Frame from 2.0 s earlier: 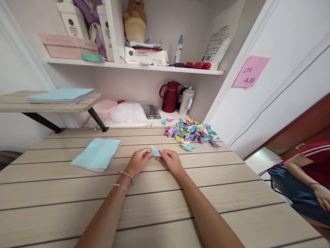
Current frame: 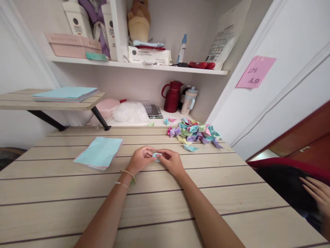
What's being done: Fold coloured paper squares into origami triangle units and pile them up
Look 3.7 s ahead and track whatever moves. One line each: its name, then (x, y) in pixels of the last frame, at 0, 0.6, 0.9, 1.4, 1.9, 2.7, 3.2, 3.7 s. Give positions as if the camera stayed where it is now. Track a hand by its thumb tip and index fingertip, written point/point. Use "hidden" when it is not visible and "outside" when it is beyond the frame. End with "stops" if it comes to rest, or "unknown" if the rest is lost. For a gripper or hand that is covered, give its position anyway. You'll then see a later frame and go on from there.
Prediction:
light blue origami paper: (157, 157) (157, 157) (156, 158) (155, 159) (154, 158) (153, 156) (151, 152) (157, 143)
left hand: (157, 159)/(155, 151) (156, 155)/(157, 154) (156, 155)/(156, 157) (155, 155)/(156, 156) (153, 151)/(153, 152) (155, 156)/(153, 153) (156, 156)/(155, 154) (152, 151)/(149, 142)
right hand: (159, 156)/(156, 152) (160, 154)/(159, 153) (160, 155)/(159, 155) (160, 158)/(160, 158) (159, 159)/(158, 159) (158, 158)/(157, 154) (156, 158)/(156, 158) (168, 149)/(165, 148)

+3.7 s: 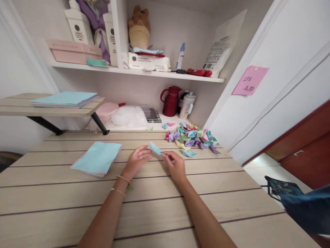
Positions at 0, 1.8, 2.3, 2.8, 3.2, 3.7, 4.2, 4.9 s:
light blue origami paper: (156, 149) (199, 151) stops
light blue origami paper: (97, 158) (137, 133) (102, 151) (124, 133) (152, 152) (154, 154) (155, 156) (157, 150)
pale green origami paper: hidden (127, 151) (114, 143) (105, 154) stops
left hand: (151, 157)/(148, 148) (148, 158)/(149, 153) (151, 156)/(150, 154) (149, 155)/(148, 148) (150, 161)/(142, 141) (149, 158)/(148, 151) (146, 155)/(144, 154) (148, 155)/(143, 157)
right hand: (167, 156)/(164, 154) (140, 149)/(142, 151) (97, 162)/(103, 161) (139, 144)/(138, 140) (166, 160)/(163, 161) (161, 161)/(158, 155) (162, 161)/(161, 155) (169, 153)/(170, 144)

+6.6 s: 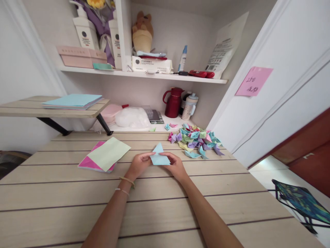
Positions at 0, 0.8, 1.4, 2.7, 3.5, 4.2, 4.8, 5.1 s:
light blue origami paper: (159, 156) (157, 151) (158, 155) (159, 159) (160, 164) (160, 168) (162, 163) (160, 157)
right hand: (161, 165)/(160, 156) (162, 161)/(162, 160) (163, 160)/(161, 162) (163, 161)/(161, 155) (165, 160)/(163, 160) (164, 164)/(159, 161) (167, 156)/(168, 153) (167, 156)/(165, 156)

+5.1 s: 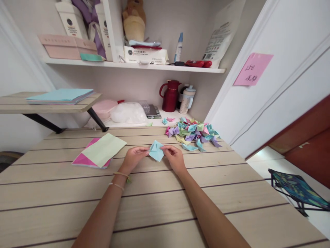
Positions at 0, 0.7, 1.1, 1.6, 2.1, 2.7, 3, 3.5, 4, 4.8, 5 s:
light blue origami paper: (156, 151) (156, 151) (152, 153) (152, 153) (155, 154) (155, 155) (155, 157) (157, 159) (154, 156) stops
left hand: (150, 153)/(150, 150) (148, 151)/(148, 150) (152, 157)/(151, 151) (153, 156)/(154, 155) (151, 153)/(151, 157) (151, 154)/(151, 156) (152, 154)/(154, 155) (152, 155)/(155, 151) (150, 152)/(151, 147) (151, 154)/(152, 155) (150, 152)/(151, 153)
right hand: (163, 150)/(162, 150) (164, 149)/(163, 147) (159, 154)/(157, 150) (161, 152)/(157, 154) (159, 155)/(156, 154) (159, 154)/(155, 155) (158, 159)/(154, 152) (161, 156)/(155, 154) (157, 162)/(153, 158) (159, 153)/(158, 154) (158, 156)/(157, 152)

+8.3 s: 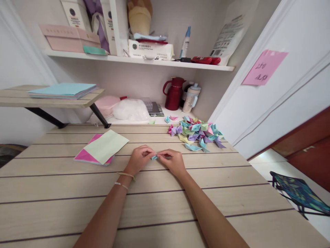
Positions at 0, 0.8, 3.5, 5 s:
light blue origami paper: (154, 157) (157, 151) (195, 141) (195, 141)
pale green origami paper: (106, 147) (106, 147) (120, 137) (155, 139)
left hand: (155, 154)/(156, 156) (157, 157)/(156, 150) (154, 151)/(153, 149) (145, 143)/(138, 141)
right hand: (160, 157)/(158, 155) (160, 155)/(160, 155) (132, 141)/(135, 142) (168, 146)/(171, 136)

